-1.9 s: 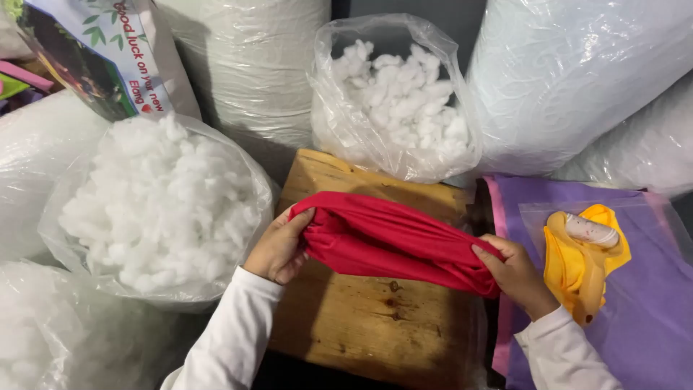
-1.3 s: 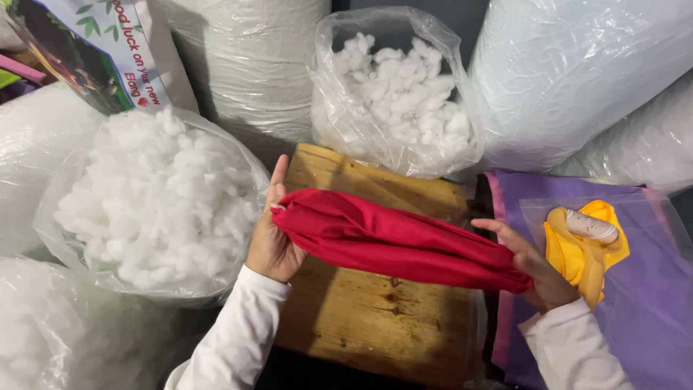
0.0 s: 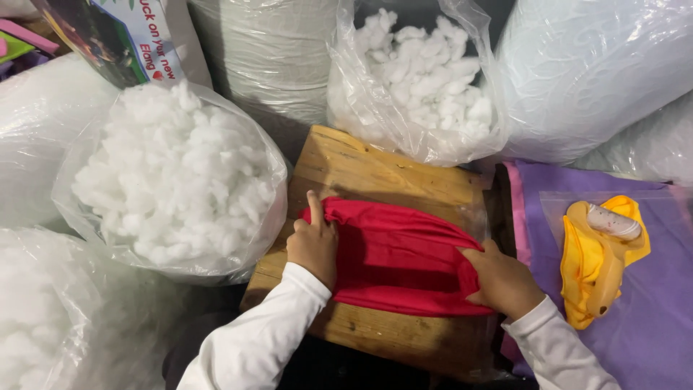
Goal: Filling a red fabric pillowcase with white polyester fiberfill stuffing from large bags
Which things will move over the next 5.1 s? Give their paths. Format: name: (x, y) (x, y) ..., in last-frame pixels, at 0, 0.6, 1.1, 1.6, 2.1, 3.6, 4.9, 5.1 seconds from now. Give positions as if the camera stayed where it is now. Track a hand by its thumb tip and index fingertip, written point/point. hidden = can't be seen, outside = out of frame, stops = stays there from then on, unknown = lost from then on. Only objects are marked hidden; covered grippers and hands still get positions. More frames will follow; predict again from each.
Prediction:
red fabric pillowcase: (398, 258) (404, 256) (400, 255) (388, 237) (376, 242) (365, 269) (376, 250) (378, 241)
handful of white fiberfill: hidden hidden hidden hidden hidden (378, 235) (370, 246) (366, 237)
left hand: (323, 238)/(326, 227) (344, 237)/(335, 221) (374, 281)/(377, 225) (333, 219)/(344, 219) (330, 243)/(337, 234) (359, 241)/(372, 213) (358, 231)/(357, 226) (352, 241)/(354, 242)
right hand: (467, 303)/(462, 258) (466, 294)/(457, 254) (430, 300)/(413, 245) (424, 278)/(409, 224) (400, 263)/(392, 235) (372, 249)/(374, 228) (394, 251)/(389, 237) (375, 268)/(373, 250)

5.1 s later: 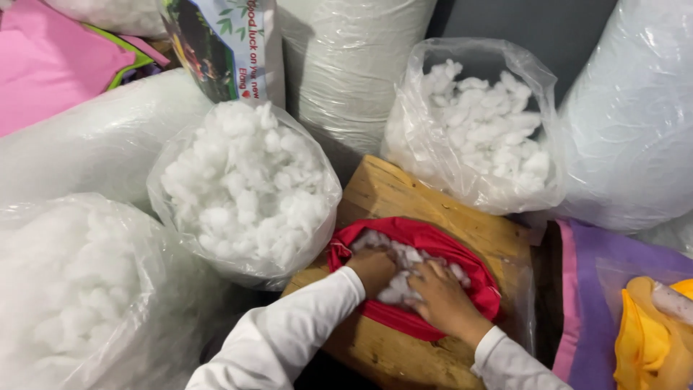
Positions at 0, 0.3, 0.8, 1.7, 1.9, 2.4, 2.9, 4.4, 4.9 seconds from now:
handful of white fiberfill: (403, 269) (409, 272) (416, 273) (411, 272) (408, 279) (417, 282) (414, 282) (414, 282) hidden
left hand: (387, 271)/(389, 273) (376, 259)/(382, 253) (404, 307)/(416, 272) (358, 233)/(344, 202) (344, 223)/(348, 222) (374, 289)/(378, 262) (252, 211)/(232, 174) (418, 285)/(412, 277) (376, 284)/(393, 231)
right hand: (407, 302)/(408, 283) (421, 305)/(421, 267) (434, 300)/(423, 284) (503, 290)/(526, 291) (491, 298)/(507, 275) (451, 313)/(437, 292) (261, 263)/(245, 247) (434, 280)/(426, 259) (456, 300)/(472, 268)

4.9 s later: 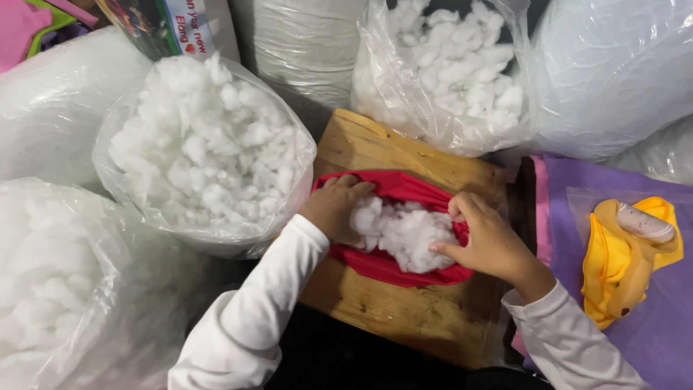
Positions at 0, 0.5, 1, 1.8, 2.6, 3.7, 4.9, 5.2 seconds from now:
red fabric pillowcase: (395, 230) (395, 230) (395, 230) (395, 230) (399, 227) (416, 235) (407, 235) (401, 240)
handful of white fiberfill: (403, 231) (402, 237) (425, 226) (405, 227) (399, 232) hidden hidden hidden
left hand: (359, 243)/(371, 189) (391, 221)/(398, 219) (418, 237)/(427, 181) (396, 197)/(407, 188) (354, 212)/(347, 204) (351, 207)/(346, 204) (349, 200)/(359, 178) (351, 201)/(361, 183)
right hand: (438, 249)/(452, 216) (421, 239)/(409, 223) (432, 216)/(431, 197) (423, 224)/(421, 179) (443, 253)/(430, 241) (489, 227)/(487, 229) (418, 246)/(412, 222) (427, 285)/(420, 219)

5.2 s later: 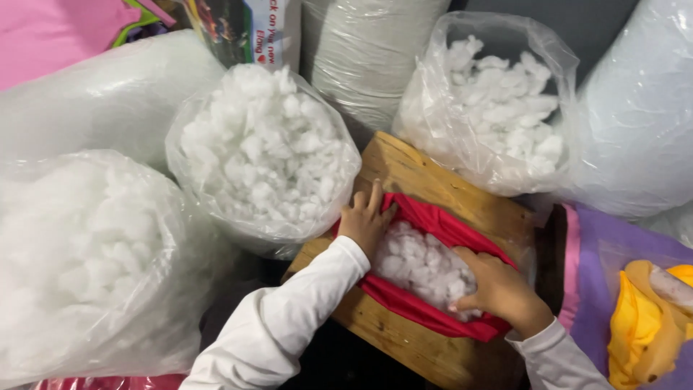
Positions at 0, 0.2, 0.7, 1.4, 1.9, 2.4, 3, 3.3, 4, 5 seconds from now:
handful of white fiberfill: hidden hidden hidden (280, 168) (354, 168) (455, 267) (420, 243) (414, 241) (456, 250) (451, 272)
left hand: (386, 219)/(397, 204) (384, 221)/(398, 204) (305, 162)/(306, 144) (278, 202)/(257, 118) (342, 189)/(343, 134) (434, 247)/(440, 244) (390, 210)/(402, 212) (416, 211)/(429, 217) (431, 230)/(427, 229) (440, 267)/(446, 249)
right hand: (452, 313)/(451, 247) (455, 287)/(451, 245) (373, 207)/(366, 190) (286, 178)/(274, 165) (341, 196)/(341, 176) (467, 279)/(471, 244) (510, 302)/(507, 303) (475, 285)/(474, 264) (483, 266)/(483, 248) (456, 273)/(446, 257)

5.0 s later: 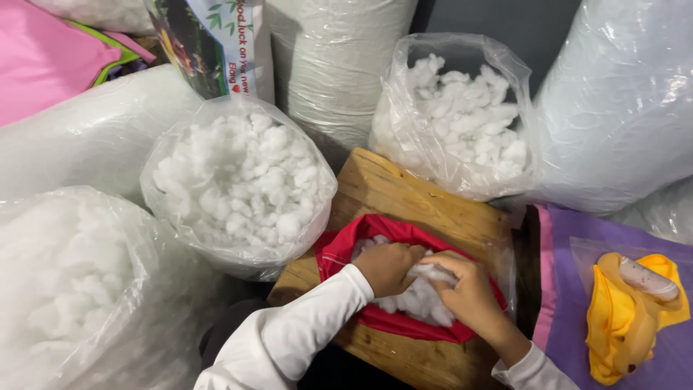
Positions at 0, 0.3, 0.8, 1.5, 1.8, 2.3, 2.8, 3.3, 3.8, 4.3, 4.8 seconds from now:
red fabric pillowcase: (403, 276) (403, 276) (403, 276) (403, 276) (407, 278) (402, 273) (408, 274) (410, 273) (414, 264) (425, 277) (412, 287)
handful of white fiberfill: (427, 280) (404, 261) (424, 263) (421, 265) (400, 282) (411, 278) (408, 271) hidden hidden hidden hidden
left hand: (416, 275)/(421, 257) (384, 227)/(382, 222) (417, 228)/(412, 243) (415, 262)/(402, 233) (378, 256)/(380, 253) (379, 249)/(386, 241) (399, 286)/(393, 265) (342, 253)/(325, 238) (335, 233)/(334, 211) (321, 245)/(356, 206) (405, 307)/(395, 297)
right hand: (431, 279)/(420, 265) (456, 287)/(438, 272) (411, 301)/(436, 252) (448, 269)/(451, 257) (417, 299)/(407, 279) (451, 265)/(448, 257) (423, 293)/(415, 278) (493, 277)/(489, 276) (513, 289)/(511, 278) (549, 297)/(551, 296) (434, 310)/(425, 282)

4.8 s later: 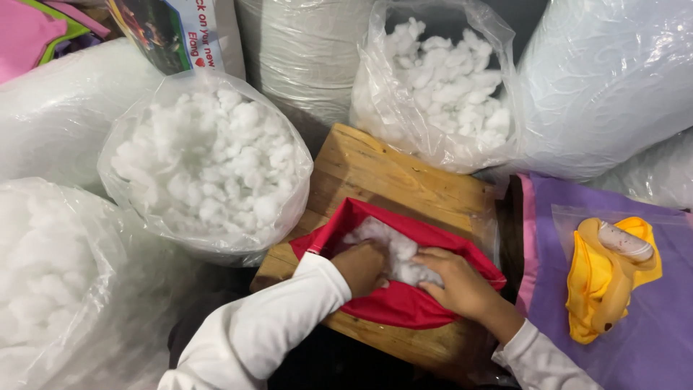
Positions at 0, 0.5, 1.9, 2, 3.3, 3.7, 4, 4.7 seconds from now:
red fabric pillowcase: (396, 264) (392, 241) (383, 250) stops
handful of white fiberfill: hidden hidden (216, 173) (214, 173) (411, 235) (381, 216) (407, 219) (391, 221)
left hand: (390, 285)/(380, 275) (367, 285)/(372, 240) (220, 217)/(183, 143) (222, 198)/(182, 133) (393, 227)/(385, 227) (383, 206)/(389, 189) (409, 215)/(404, 205) (392, 188)/(395, 199)
right hand: (418, 286)/(409, 259) (401, 280)/(389, 251) (223, 180)/(217, 178) (212, 181)/(211, 177) (442, 250)/(455, 257) (426, 290)/(421, 233) (417, 250)/(416, 236) (399, 262)/(418, 216)

